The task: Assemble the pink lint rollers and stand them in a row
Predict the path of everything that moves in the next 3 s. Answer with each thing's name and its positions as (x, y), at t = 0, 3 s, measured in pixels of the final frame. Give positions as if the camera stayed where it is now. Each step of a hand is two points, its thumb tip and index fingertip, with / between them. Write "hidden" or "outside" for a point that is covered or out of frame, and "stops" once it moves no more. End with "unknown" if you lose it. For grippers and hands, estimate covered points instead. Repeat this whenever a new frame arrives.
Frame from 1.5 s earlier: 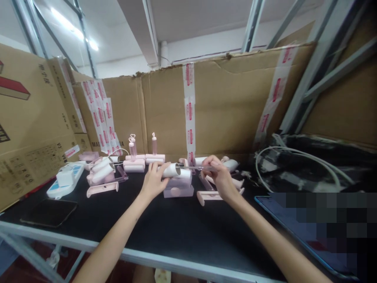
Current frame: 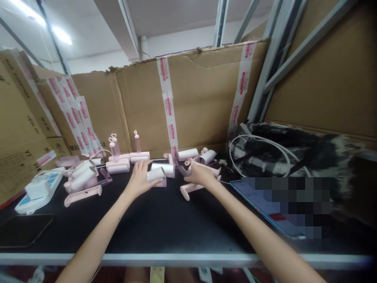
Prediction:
left hand: (161, 180)/(153, 164) (170, 154)/(164, 148)

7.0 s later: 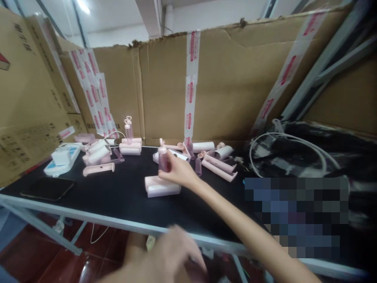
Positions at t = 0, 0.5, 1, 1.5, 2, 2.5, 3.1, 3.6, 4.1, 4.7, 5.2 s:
small screwdriver: (202, 178) (202, 178) (202, 178) (202, 178) (202, 178) hidden hidden (176, 160) (176, 157) (205, 143) (206, 143)
pink lint roller frame with purple handle: (163, 175) (184, 156) (166, 163) (158, 156) (151, 150) (179, 150) hidden hidden hidden hidden hidden
white lint roll: (163, 189) (178, 167) (158, 173) (143, 160) (136, 151) (168, 158) (150, 149) (150, 148) (162, 148) (189, 134) (192, 137)
translucent purple roller cover: (163, 191) (177, 176) (173, 175) stops
pink handle insert with heart loop: (162, 147) (205, 133) (188, 143) (191, 146) (200, 146) hidden hidden hidden hidden hidden hidden
right hand: (160, 172)/(161, 162) (189, 151)/(192, 142) (172, 162)/(173, 147) (199, 136)/(182, 146) (198, 145)/(196, 143) (186, 155)/(183, 144) (199, 163)/(200, 161) (182, 169)/(175, 161) (178, 164)/(175, 162) (203, 146)/(196, 150) (203, 146)/(196, 150)

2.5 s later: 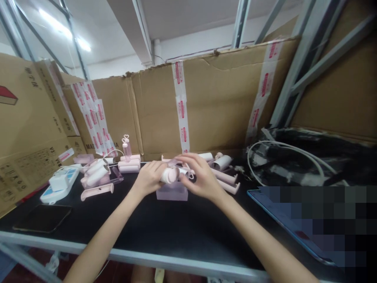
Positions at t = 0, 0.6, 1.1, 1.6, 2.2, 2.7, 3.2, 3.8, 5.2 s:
small screwdriver: hidden hidden (172, 179) (173, 174) (200, 158) (201, 158) (214, 150) (223, 149) (191, 173)
white lint roll: (166, 175) (148, 167) (148, 166) (160, 165) (184, 150) (187, 152) (185, 157) (182, 160) (158, 171)
left hand: (166, 177)/(167, 168) (152, 170)/(145, 162) (153, 167)/(144, 162) (162, 169)/(155, 163) (189, 152)/(179, 146) (191, 156)/(185, 149) (188, 162)/(181, 155) (188, 163)/(180, 156) (158, 176)/(158, 164)
right hand: (183, 172)/(178, 160) (199, 178)/(199, 175) (180, 187)/(173, 179) (177, 181)/(173, 179) (199, 160)/(194, 164) (199, 160)/(193, 164) (203, 155)/(204, 154) (204, 156)/(213, 157) (189, 176)/(191, 171)

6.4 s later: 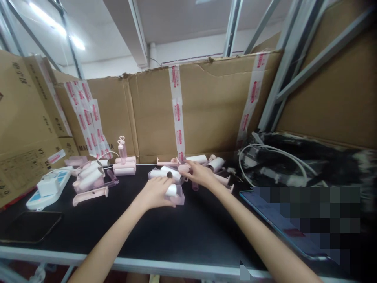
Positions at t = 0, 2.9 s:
white lint roll: (166, 173) (156, 171)
white lint roll: (170, 189) (126, 172)
left hand: (176, 205)/(176, 186) (149, 171)/(149, 166)
right hand: (182, 171)/(184, 163) (194, 180)/(198, 175)

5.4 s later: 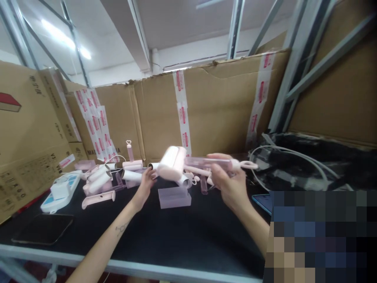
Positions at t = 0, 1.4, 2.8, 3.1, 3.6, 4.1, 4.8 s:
small screwdriver: hidden hidden hidden hidden (194, 189) (203, 183) (239, 168)
white lint roll: hidden (166, 179) (163, 166) (164, 168) (162, 175) (165, 180) (181, 185)
pink handle insert with heart loop: hidden hidden (202, 203) (211, 207) stops
left hand: (154, 183)/(157, 171) (177, 181)/(169, 170) (170, 170)/(159, 163) (170, 172)/(161, 163) (166, 182)/(165, 170) (170, 189)/(170, 174) (183, 197)/(183, 180)

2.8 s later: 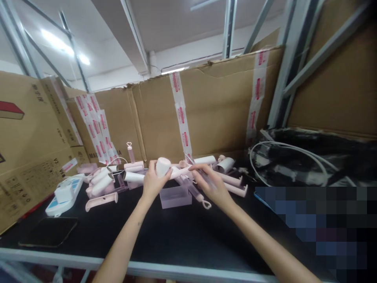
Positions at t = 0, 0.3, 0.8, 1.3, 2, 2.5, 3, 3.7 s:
small screwdriver: hidden hidden (194, 188) (202, 181) (237, 166) hidden hidden hidden
pink lint roller frame with purple handle: (182, 173) (186, 178) (186, 178) (186, 178) (186, 178) (179, 170) (159, 199) (138, 169)
white lint roll: (163, 167) (164, 168) (162, 175) (166, 181) (182, 184) (164, 185) stops
pink handle insert with heart loop: (203, 202) (212, 206) (212, 206) (212, 206) (212, 206) (203, 209) (195, 212) (169, 167)
left hand: (170, 170)/(160, 164) (170, 172)/(162, 164) (167, 182)/(165, 171) (170, 189)/(170, 174) (184, 196)/(183, 180) (169, 191)/(163, 171) (167, 189)/(161, 198) (139, 160)/(136, 168)
right hand: (196, 173)/(190, 174) (194, 181)/(191, 187) (192, 187)/(187, 193) (195, 177)/(187, 183) (225, 157)/(218, 150) (194, 184)/(193, 180) (193, 216)/(200, 221) (178, 176)/(166, 166)

